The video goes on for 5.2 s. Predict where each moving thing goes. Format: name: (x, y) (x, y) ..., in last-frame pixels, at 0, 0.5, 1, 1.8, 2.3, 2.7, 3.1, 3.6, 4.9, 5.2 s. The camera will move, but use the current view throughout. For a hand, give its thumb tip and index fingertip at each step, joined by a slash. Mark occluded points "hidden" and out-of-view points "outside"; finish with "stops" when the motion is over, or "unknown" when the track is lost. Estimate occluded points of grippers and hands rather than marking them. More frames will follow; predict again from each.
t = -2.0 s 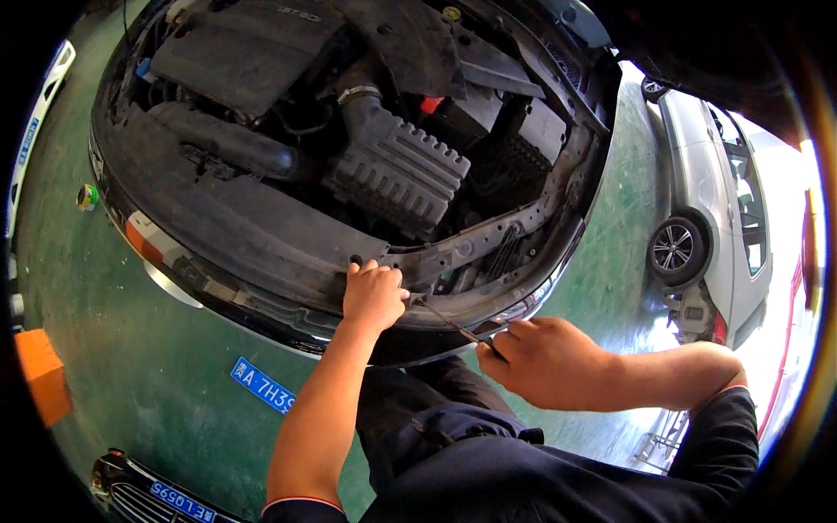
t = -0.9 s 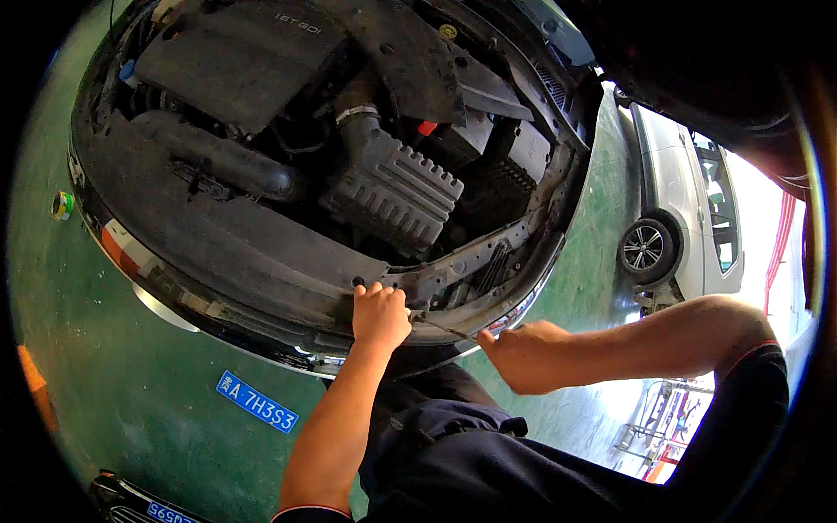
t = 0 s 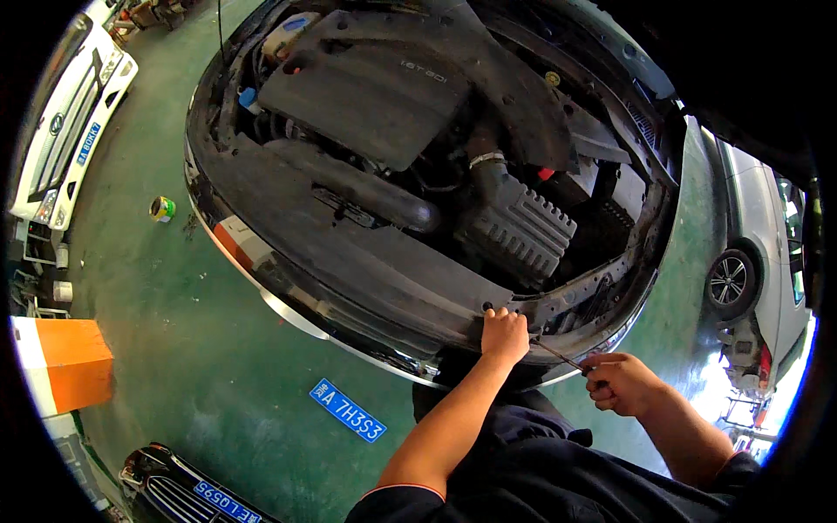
black-handled screwdriver: (578, 366) (591, 369) (468, 402) (290, 371) (287, 321) (320, 301) (314, 266) (315, 258) (295, 244) (292, 238)
small black plastic clip: (534, 340) (527, 325) (428, 320) (206, 283) (240, 230) (331, 222) hidden hidden hidden hidden
left hand: (522, 332)/(516, 327) (514, 332)/(505, 324) (375, 368)/(380, 358) (221, 286)/(230, 283) (244, 241)/(250, 238) (338, 244)/(338, 246) (334, 252)/(343, 254) (340, 249)/(342, 256) (324, 229)/(323, 240) (328, 228)/(325, 239)
right hand: (589, 375)/(580, 369) (609, 389)/(595, 375) (491, 438)/(478, 409) (305, 410)/(303, 372) (298, 363)/(304, 325) (298, 331)/(328, 312) (291, 286)/(323, 277) (266, 259)/(291, 233) (249, 248)/(283, 236) (245, 248)/(277, 221)

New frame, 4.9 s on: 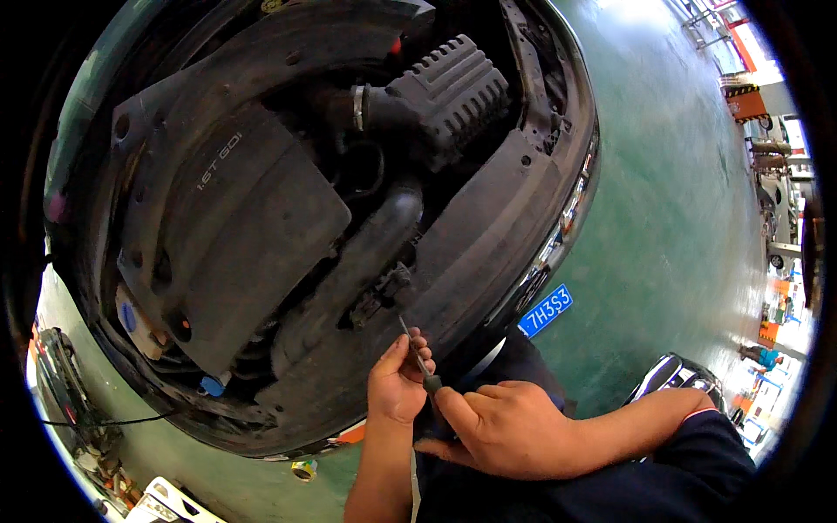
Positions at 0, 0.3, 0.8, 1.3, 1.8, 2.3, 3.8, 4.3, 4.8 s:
black-handled screwdriver: (426, 375) (422, 380) (424, 382) (419, 388) (431, 389) (427, 379) (444, 379) (449, 387) (440, 391)
left hand: (397, 331)/(411, 334) (397, 327)/(410, 332) (389, 328)/(408, 333) (390, 333)/(407, 337) (397, 330)/(418, 329) (361, 336)/(337, 325) (373, 338)/(346, 333) (373, 349)/(345, 345) (371, 352)/(343, 348)
right hand: (446, 437)/(436, 400) (452, 445)/(425, 411) (465, 436)/(424, 403) (463, 447)/(422, 421) (443, 451)/(434, 423) (456, 431)/(424, 410) (458, 412)/(461, 388) (461, 414)/(460, 381) (454, 428)/(442, 393)

